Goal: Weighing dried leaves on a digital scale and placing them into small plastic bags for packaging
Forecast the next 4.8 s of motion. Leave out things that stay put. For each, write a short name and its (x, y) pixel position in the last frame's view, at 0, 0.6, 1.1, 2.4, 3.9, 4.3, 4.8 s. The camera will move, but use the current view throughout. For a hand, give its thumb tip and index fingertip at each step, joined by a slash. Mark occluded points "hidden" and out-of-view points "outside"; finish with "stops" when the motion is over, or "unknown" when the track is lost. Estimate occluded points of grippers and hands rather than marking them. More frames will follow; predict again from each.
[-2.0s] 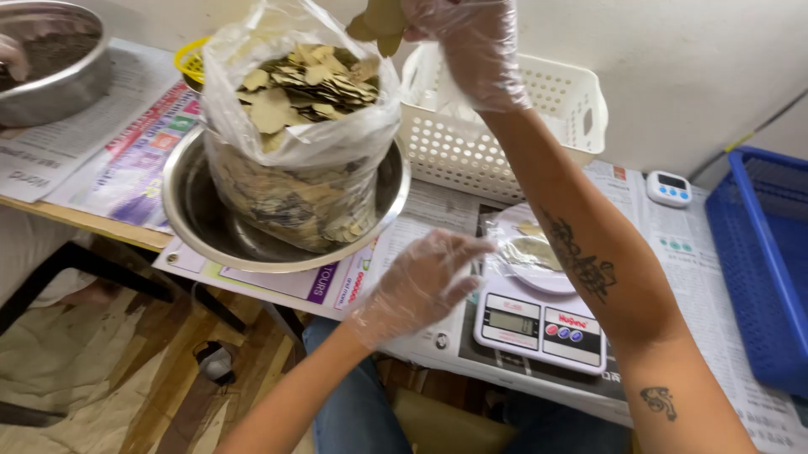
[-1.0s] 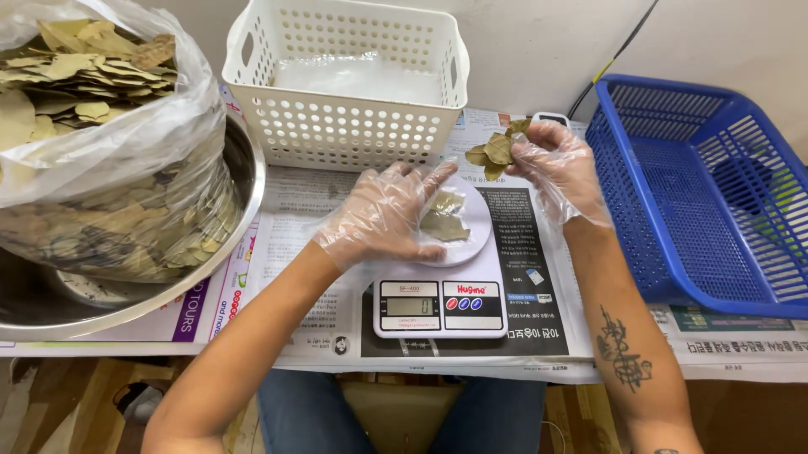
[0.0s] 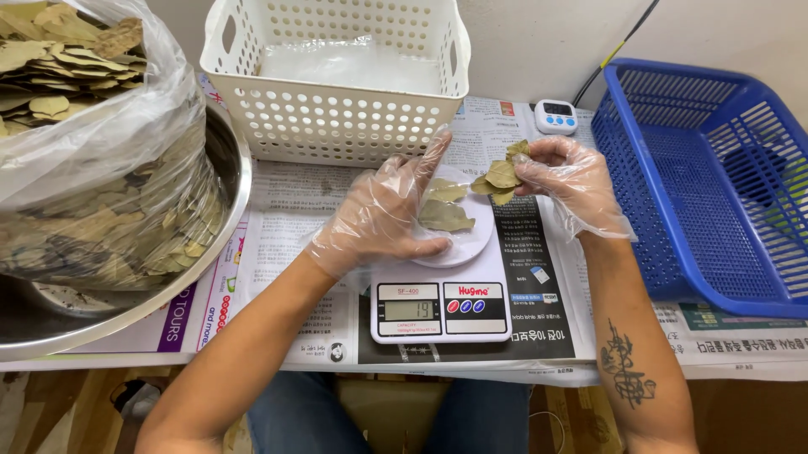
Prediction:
small clear plastic bag of bay leaves: (443, 208) (444, 208) (441, 200) (421, 193) (472, 177) (457, 183) (465, 188)
handful of dried bay leaves: (501, 175) (476, 177) (468, 183) (440, 170) (497, 126) (484, 138) (493, 129)
left hand: (449, 246)/(445, 131) (448, 241)/(445, 137) (463, 229)/(440, 118) (411, 132)/(402, 128) (418, 161)/(419, 160) (410, 153)/(413, 151) (437, 184)/(427, 164)
right hand: (514, 165)/(528, 148) (486, 177)/(497, 159) (479, 182)/(491, 164) (448, 183)/(451, 157) (513, 122)/(536, 111) (501, 135)/(524, 123) (510, 128)/(533, 118)

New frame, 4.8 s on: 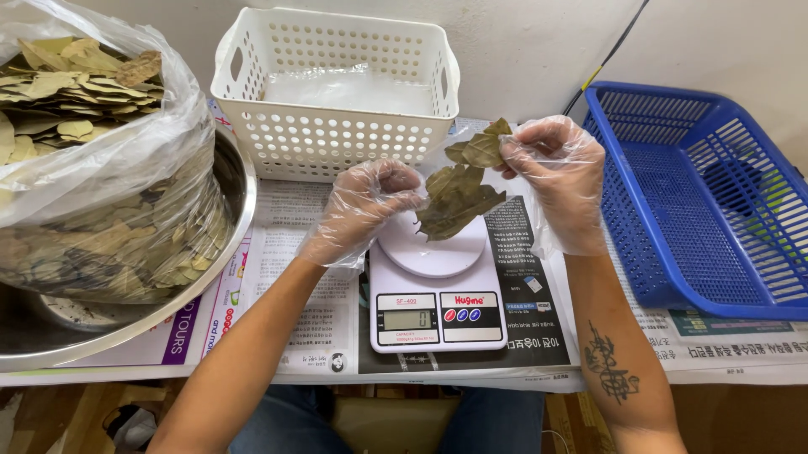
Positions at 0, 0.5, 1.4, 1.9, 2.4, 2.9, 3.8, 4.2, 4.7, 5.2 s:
small clear plastic bag of bay leaves: (457, 202) (446, 204) (439, 234) stops
handful of dried bay leaves: (481, 146) (492, 139) (469, 158) (437, 183) (425, 194) (413, 189) (280, 135) (13, 39) hidden hidden
left hand: (430, 198)/(421, 180) (417, 179)/(421, 171) (406, 173)/(383, 162) (430, 198)/(423, 159) (448, 218)/(444, 176) (431, 191)/(431, 177) (290, 149)/(283, 152) outside (129, 80)/(123, 21) (440, 229)/(425, 171)
right hand: (496, 145)/(517, 137) (509, 139)/(528, 132) (491, 158)/(508, 150) (448, 188)/(461, 168) (444, 194)/(454, 179) (437, 201)/(440, 187) (295, 144)/(299, 114) (18, 18)/(23, 32) (283, 94)/(284, 94) (503, 175)/(498, 169)

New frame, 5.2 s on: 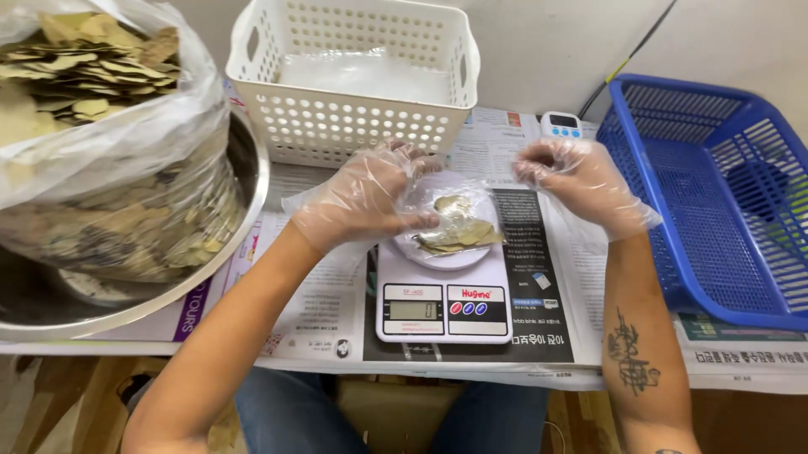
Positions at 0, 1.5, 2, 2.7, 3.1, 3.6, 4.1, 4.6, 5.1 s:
small clear plastic bag of bay leaves: (456, 224) (448, 214) (445, 206) (443, 220) (451, 209) (439, 216) (435, 212) (436, 225) (431, 214)
left hand: (448, 226)/(436, 165) (447, 246)/(468, 162) (407, 175)/(405, 164) (404, 190)/(403, 190) (411, 184)/(415, 183) (410, 181)/(414, 177) (416, 177)/(419, 173) (410, 180)/(413, 161) (408, 174)/(404, 155)
right hand: (516, 172)/(511, 165) (477, 217)/(477, 211) (479, 193)/(483, 202) (482, 197)/(485, 208) (492, 182)/(493, 187) (478, 195)/(477, 197) (478, 190)/(476, 195) (492, 206)/(493, 209) (509, 171)/(511, 172)

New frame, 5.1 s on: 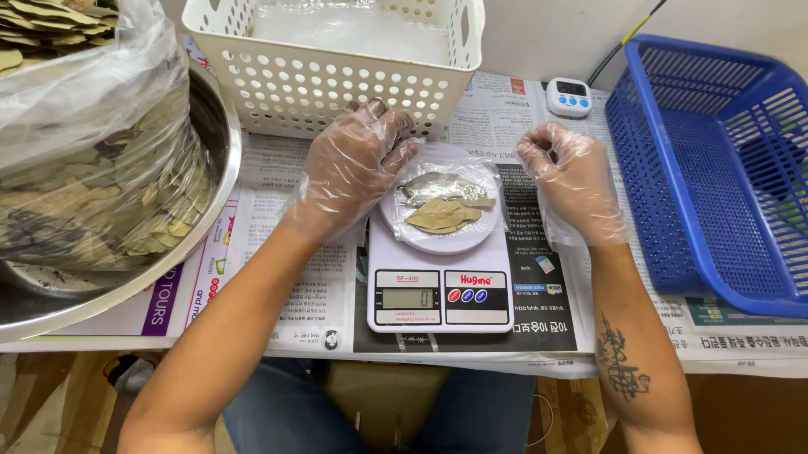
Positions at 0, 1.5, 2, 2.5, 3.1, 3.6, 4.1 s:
small clear plastic bag of bay leaves: (443, 203) (443, 203) (443, 203) (443, 203) (443, 203) (443, 203) (438, 182)
left hand: (408, 145)/(403, 123) (430, 175)/(419, 132) (409, 132)/(386, 126) (398, 147)/(364, 161) (396, 143)/(363, 164) (436, 192)/(430, 125) (427, 223)/(428, 128)
right hand: (518, 143)/(520, 143) (502, 132)/(494, 142) (490, 134)/(491, 126) (489, 142)/(492, 137) (483, 139)/(484, 141) (496, 137)/(501, 156) (497, 142)/(497, 156)

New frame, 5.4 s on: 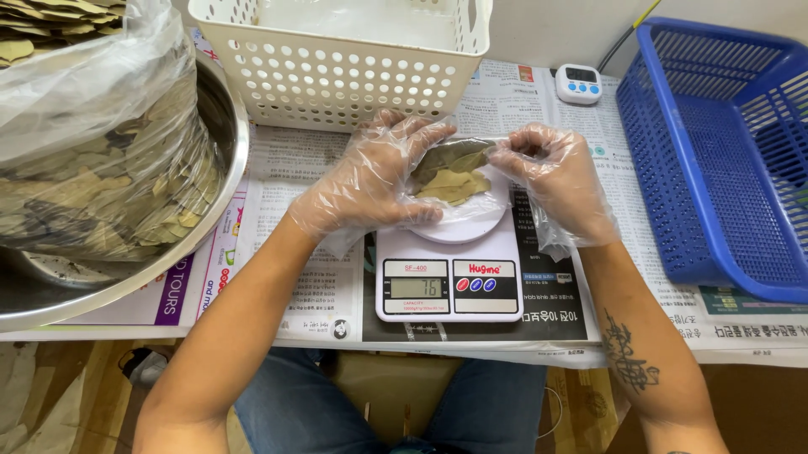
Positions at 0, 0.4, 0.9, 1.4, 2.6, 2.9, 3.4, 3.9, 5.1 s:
left hand: (445, 215)/(461, 128) (440, 158)/(448, 132) (427, 142)/(435, 141) (437, 147)/(446, 136) (428, 156)/(439, 131) (440, 197)/(451, 157) (446, 171)/(447, 132) (443, 164)/(440, 130) (429, 135)/(425, 113)
right hand: (484, 157)/(494, 157) (483, 153)/(494, 143) (476, 164)/(480, 149) (475, 166)/(475, 147) (465, 168)/(461, 142) (466, 167)/(464, 140) (477, 156)/(475, 138) (481, 152)/(477, 137) (478, 144)/(476, 132)

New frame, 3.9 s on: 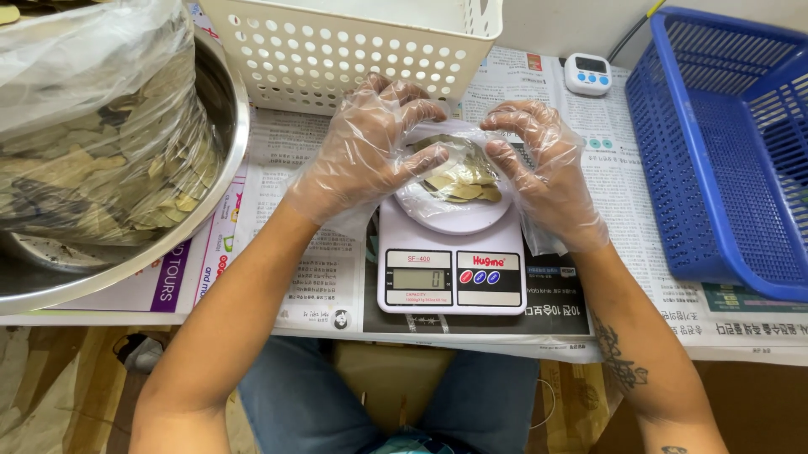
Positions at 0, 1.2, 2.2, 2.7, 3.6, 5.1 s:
small clear plastic bag of bay leaves: (457, 172) (457, 172) (455, 159) (459, 156) (481, 129) (457, 171)
left hand: (448, 153)/(445, 118) (435, 122)/(430, 100) (437, 155)/(406, 124) (433, 168)/(414, 120) (460, 151)/(445, 128) (455, 130)/(458, 142)
right hand: (487, 142)/(483, 126) (484, 133)/(482, 121) (491, 143)/(501, 131) (494, 141)/(502, 133) (548, 86)/(519, 107) (467, 114)/(468, 106)

